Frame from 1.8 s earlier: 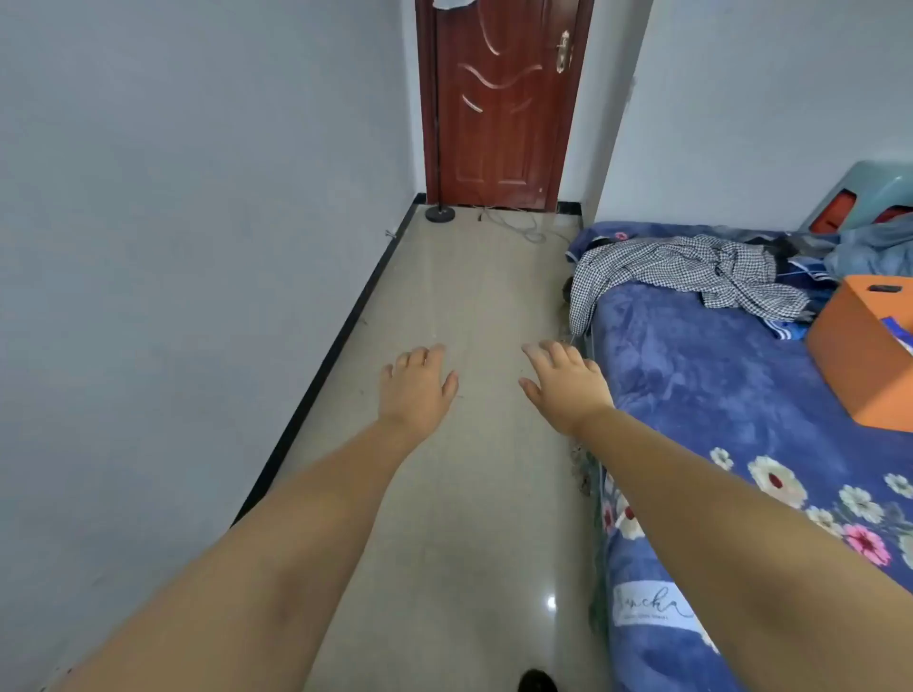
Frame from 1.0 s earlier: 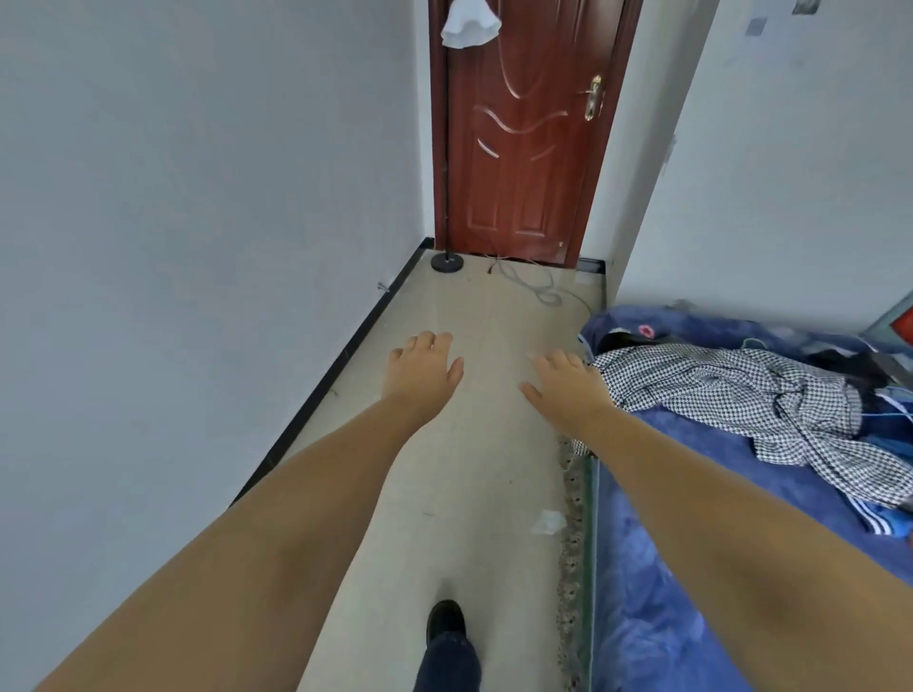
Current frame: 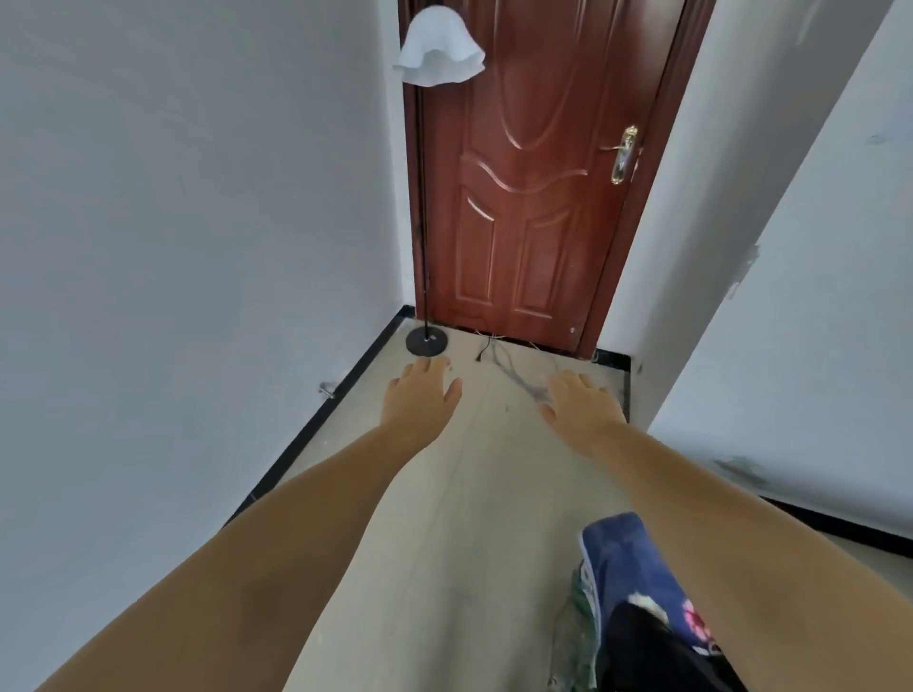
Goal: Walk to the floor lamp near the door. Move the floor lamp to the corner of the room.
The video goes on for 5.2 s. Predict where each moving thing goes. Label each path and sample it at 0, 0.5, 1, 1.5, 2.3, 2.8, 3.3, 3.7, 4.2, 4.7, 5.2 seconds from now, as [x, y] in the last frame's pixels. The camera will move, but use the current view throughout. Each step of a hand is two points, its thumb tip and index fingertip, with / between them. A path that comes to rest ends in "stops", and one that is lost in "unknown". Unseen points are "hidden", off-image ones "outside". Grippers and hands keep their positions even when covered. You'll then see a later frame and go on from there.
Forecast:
black floor lamp with white shade: [422, 211] [422, 211] [422, 211] [422, 211] [414, 238] [414, 236] [405, 240] [391, 192] [360, 196] [297, 278] outside
black power cord with switch and plug: [478, 335] [478, 335] [478, 335] [478, 335] [478, 335] [429, 313] [417, 312] [408, 282] [380, 307] [338, 423] outside
left hand: [454, 380]/[443, 364] [470, 245]/[463, 243] [487, 205]/[479, 207] [461, 206]/[453, 212] [419, 245]/[424, 248] [420, 244]/[423, 247] [416, 240]/[418, 242] [403, 200]/[409, 199] [370, 208]/[382, 204] [299, 300]/[318, 289] outside
right hand: [543, 401]/[551, 386] [525, 265]/[528, 256] [528, 224]/[529, 219] [493, 217]/[492, 215] [451, 303]/[447, 297] [433, 273]/[428, 272] [418, 271]/[421, 275] [411, 232]/[413, 241] [386, 255]/[392, 260] [334, 355]/[334, 362] [76, 657]/[94, 648]

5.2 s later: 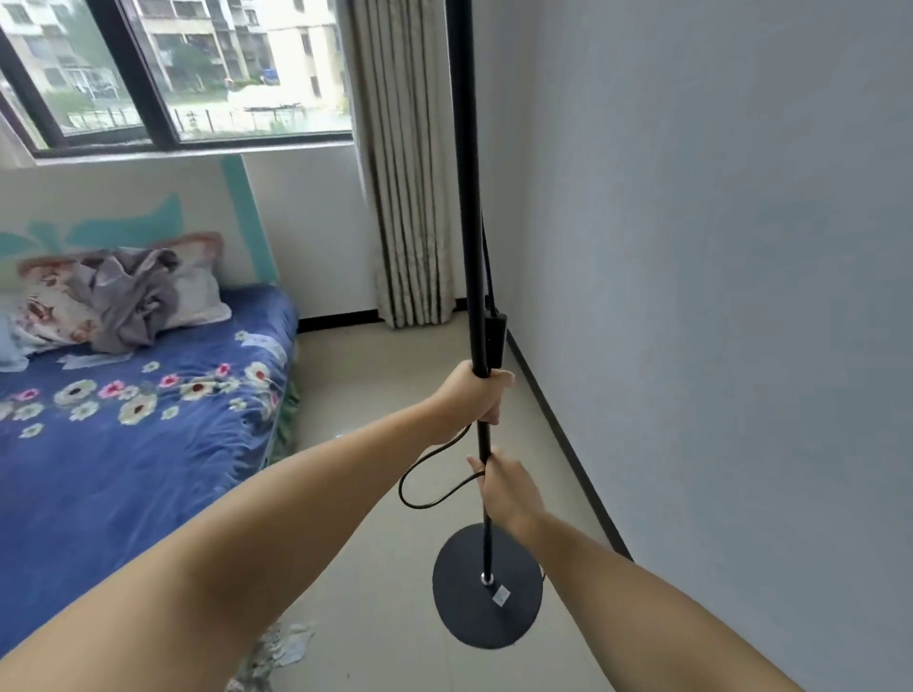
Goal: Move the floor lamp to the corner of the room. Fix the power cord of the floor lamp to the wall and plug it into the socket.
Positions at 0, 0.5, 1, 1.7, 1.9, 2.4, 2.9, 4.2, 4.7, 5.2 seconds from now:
black floor lamp with white shade: [478, 340] [441, 227] [449, 199] [462, 216] [471, 230] [483, 244] [476, 231] [467, 273] stops
black power cord with switch and plug: [459, 487] [421, 309] [434, 250] [445, 241] [454, 248] [465, 267] [475, 273] [508, 254] [509, 256] [514, 259]
left hand: [505, 382]/[495, 395] [448, 244]/[440, 247] [453, 204]/[445, 202] [462, 208]/[453, 206] [470, 224]/[465, 223] [476, 243]/[474, 244] [471, 240]/[470, 238] [512, 254]/[510, 256] stops
right hand: [471, 454]/[485, 471] [429, 296]/[431, 305] [440, 241]/[445, 251] [451, 241]/[456, 244] [458, 250]/[456, 252] [467, 268]/[468, 270] [477, 272]/[476, 276] [514, 256]/[511, 258] [514, 265]/[508, 268] [526, 270]/[524, 272]

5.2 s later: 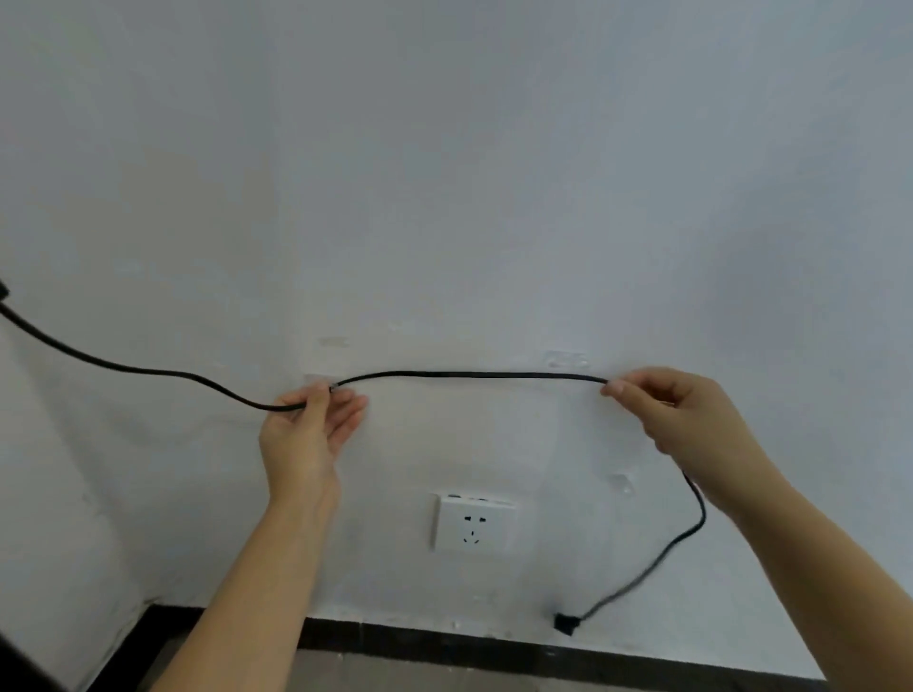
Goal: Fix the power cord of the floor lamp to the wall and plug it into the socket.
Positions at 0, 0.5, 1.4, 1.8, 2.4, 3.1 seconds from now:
black power cord with switch and plug: [456, 375] [466, 361] [498, 352] [482, 349] [485, 342] [490, 338]
right hand: [611, 378]/[604, 396] [596, 367]/[591, 405] [626, 513]/[605, 522] [540, 594]/[533, 613] [512, 593]/[507, 603] [512, 597]/[513, 600]

